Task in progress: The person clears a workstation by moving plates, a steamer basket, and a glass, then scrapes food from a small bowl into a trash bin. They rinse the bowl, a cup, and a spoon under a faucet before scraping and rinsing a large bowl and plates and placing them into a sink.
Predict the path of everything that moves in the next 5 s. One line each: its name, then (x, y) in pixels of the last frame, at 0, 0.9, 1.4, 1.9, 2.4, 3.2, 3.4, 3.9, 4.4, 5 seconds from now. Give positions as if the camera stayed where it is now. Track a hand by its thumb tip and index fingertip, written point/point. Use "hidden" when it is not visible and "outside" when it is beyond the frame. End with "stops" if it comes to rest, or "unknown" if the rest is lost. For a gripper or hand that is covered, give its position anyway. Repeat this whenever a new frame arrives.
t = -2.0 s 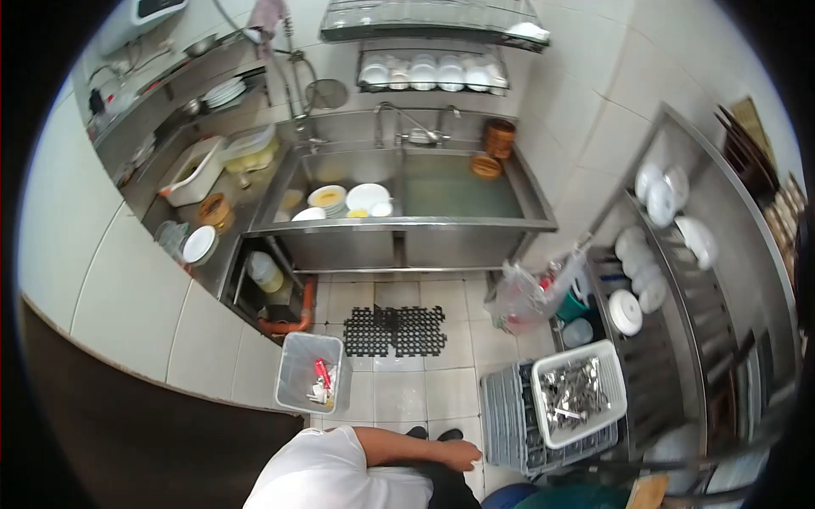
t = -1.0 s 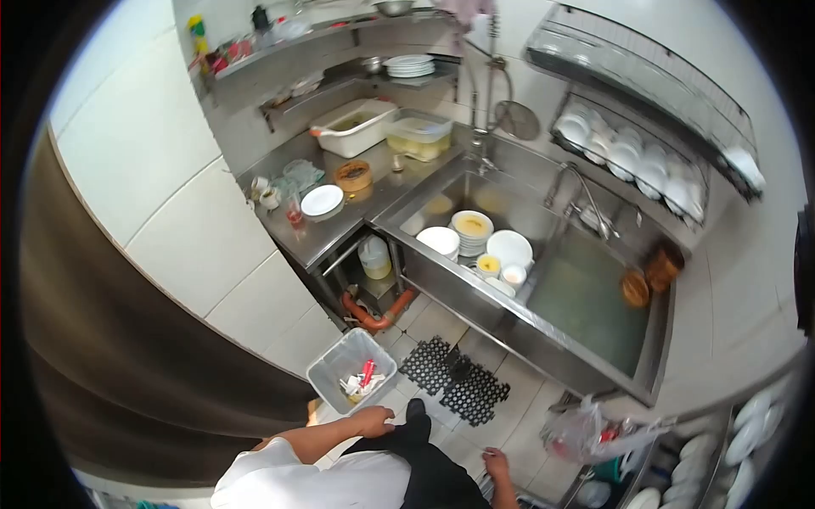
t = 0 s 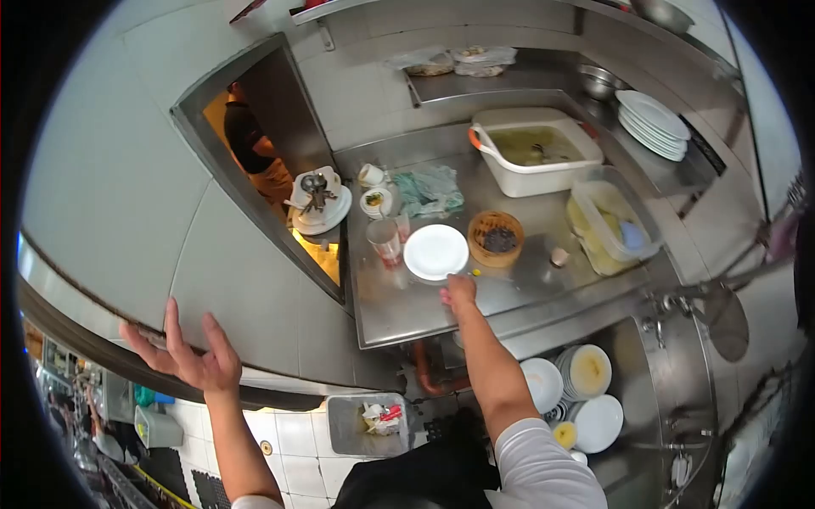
round white plate: (436, 252) (573, 148) (651, 113) (658, 114) (651, 114) stops
dark round steamer liner: (498, 239) (498, 239) (498, 239) (498, 239) (498, 239) (498, 239) (492, 238) (509, 227) (586, 58) hidden
left hand: (197, 315)/(167, 301) (189, 320)/(182, 301) (190, 320)/(184, 302) (190, 320)/(180, 299) (191, 317)/(187, 297) (197, 328)/(184, 313) (196, 332)/(185, 318) (207, 327)/(199, 305) (211, 310)/(199, 291) (219, 319)/(205, 305)
right hand: (447, 272)/(447, 273) (607, 170)/(599, 175) (677, 116)/(673, 131) (632, 106)/(649, 110) (655, 127)/(650, 117) (498, 242)/(512, 228) (496, 242)/(514, 225) (527, 220)/(530, 222) (598, 73)/(594, 82) (516, 260)/(521, 263)

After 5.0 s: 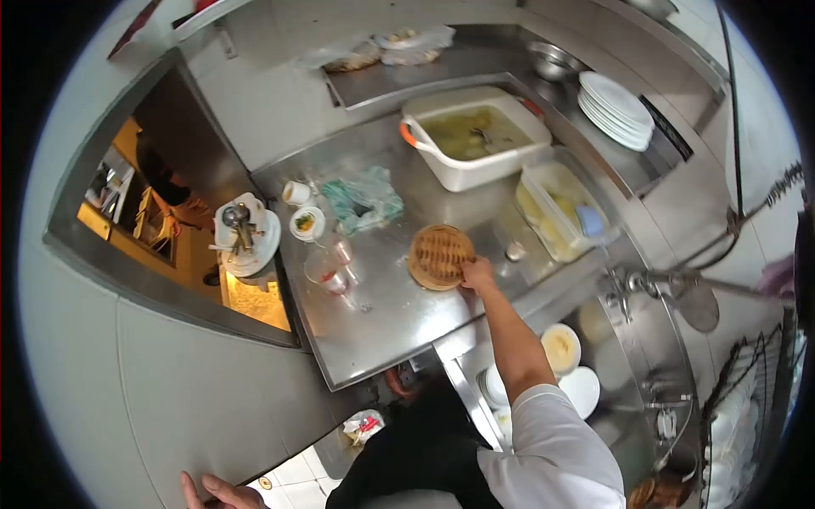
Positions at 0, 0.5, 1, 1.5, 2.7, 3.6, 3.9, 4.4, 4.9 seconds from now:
bamboo steamer basket: (441, 257) (592, 432) hidden hidden hidden hidden hidden hidden hidden
clear glass with red residue: (326, 271) (326, 271) (326, 271) (326, 271) (506, 217) stops
clear glass with pink residue: (339, 246) (339, 246) (339, 246) (332, 236) (506, 196) stops
small white sauce dish: (306, 221) (306, 221) (306, 221) (306, 221) (306, 221) (309, 225) (318, 249) (320, 256) (328, 246)
white bowl: (308, 227) (308, 227) (308, 227) (308, 227) (308, 227) (311, 227) (322, 251) (325, 257) (325, 257)
left hand: (203, 474)/(183, 467) (213, 499)/(203, 492) outside/(198, 505) (210, 491)/(195, 486) (199, 474)/(185, 467) (211, 487)/(201, 491) (221, 500)/(213, 502) (208, 488)/(195, 488) (206, 484)/(197, 490)
right hand: (472, 263)/(477, 264) (607, 440)/(598, 442) (574, 377)/(576, 370) (327, 256)/(330, 248) (515, 191)/(507, 181) (321, 213)/(318, 213) (329, 235)/(323, 235) (328, 244)/(330, 243) (334, 233)/(335, 231)

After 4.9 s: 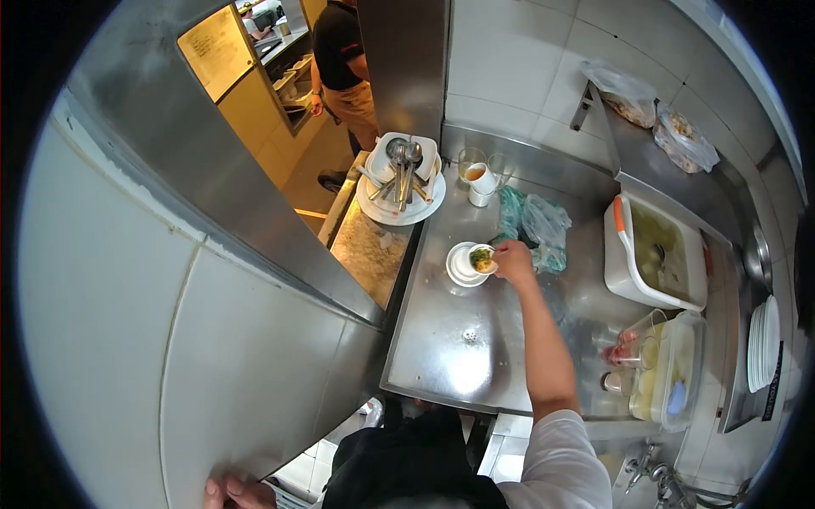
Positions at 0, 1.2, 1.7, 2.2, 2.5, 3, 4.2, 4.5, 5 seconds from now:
small white sauce dish: (481, 260) (533, 231) (552, 349) outside outside outside outside (661, 465) hidden
left hand: (225, 485)/(210, 487) (217, 478)/(218, 488) (233, 496)/(214, 490) (222, 455)/(203, 443) (209, 419)/(195, 413) (193, 389)/(179, 383) outside outside (245, 497)/(242, 500)
right hand: (496, 252)/(497, 249) (542, 238)/(544, 233) (554, 345)/(555, 345) outside outside outside outside (662, 457)/(655, 455) (562, 341)/(563, 334)

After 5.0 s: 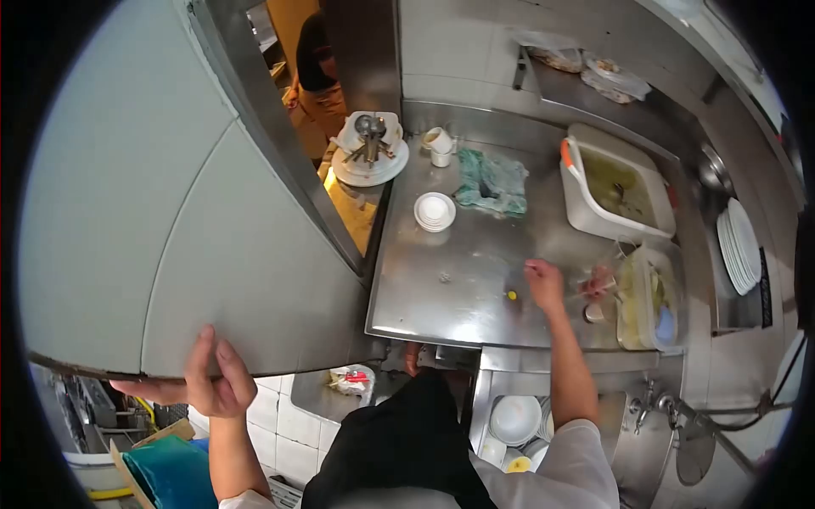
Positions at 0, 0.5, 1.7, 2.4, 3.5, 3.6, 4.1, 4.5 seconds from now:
small white nested cups: (434, 209) (430, 210) (593, 492) (599, 494) (600, 493) (597, 491) stops
left hand: (219, 344)/(215, 331) (207, 355)/(206, 342) (206, 318)/(198, 300) (206, 304)/(196, 296) (229, 337)/(210, 325) (227, 334)/(210, 322) (233, 348)/(220, 345) (238, 359)/(228, 357)
right hand: (530, 267)/(530, 261) (418, 225)/(428, 197) (600, 486)/(604, 484) (613, 495)/(611, 490) (611, 502)/(612, 490) (610, 499)/(609, 489) (602, 496)/(603, 489) (596, 488)/(605, 488)

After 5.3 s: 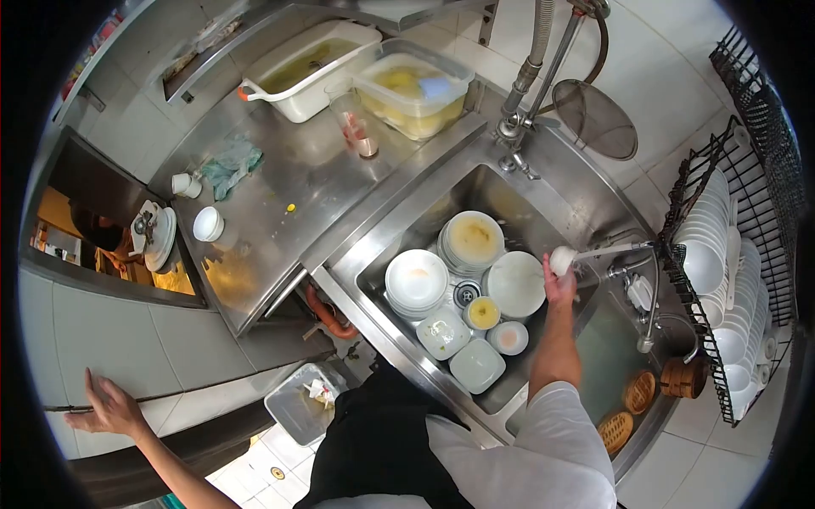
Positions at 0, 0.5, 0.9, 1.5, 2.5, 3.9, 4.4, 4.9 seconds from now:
clear glass with red residue: (352, 122) (352, 122) (352, 122) (352, 122) (352, 122) (215, 177) (220, 174) (223, 172)
small white nested cups: (562, 261) (565, 262) (565, 262) (571, 255) (423, 90) hidden hidden hidden
left hand: (96, 372)/(83, 365) (96, 372)/(83, 366) (95, 373)/(83, 365) (96, 370)/(81, 365) (94, 382)/(85, 370) (100, 388)/(92, 384) (113, 411)/(105, 408) (103, 396)/(94, 393)
right hand: (570, 257)/(564, 248) (574, 259)/(570, 250) (573, 261)/(569, 251) (577, 250)/(575, 244) (419, 84)/(421, 77) (203, 145)/(203, 156) (214, 150)/(208, 158) (215, 146)/(211, 156)

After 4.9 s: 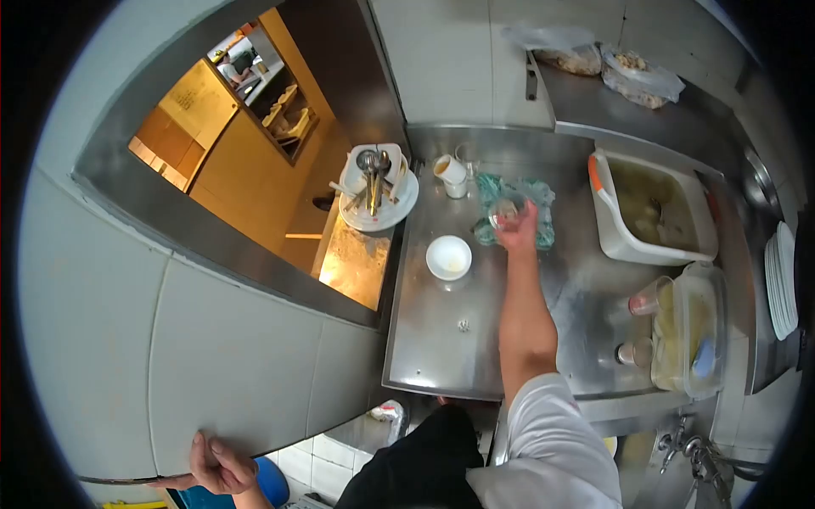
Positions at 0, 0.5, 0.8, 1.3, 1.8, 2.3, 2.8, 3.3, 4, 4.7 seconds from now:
clear glass with red residue: (506, 214) (503, 222) (560, 276) (636, 322) (629, 327) stops
white bowl: (448, 258) (448, 258) (448, 258) (448, 258) (448, 258) (474, 309) (581, 491) (562, 500) outside (542, 502)
left hand: (211, 443)/(197, 434) (208, 442)/(194, 434) (212, 446)/(199, 437) (208, 440)/(197, 431) (215, 443)/(205, 436) (214, 447)/(203, 439) (187, 387)/(179, 387) (182, 371)/(175, 362) (182, 370)/(176, 360) (186, 381)/(178, 369)
right hand: (528, 193)/(512, 192) (531, 197)/(517, 200) (567, 264)/(584, 261) (629, 326)/(642, 324) (517, 285)/(530, 273) (491, 313)/(489, 308) (587, 490)/(589, 482) (567, 503)/(571, 499) outside (554, 500)/(560, 495)

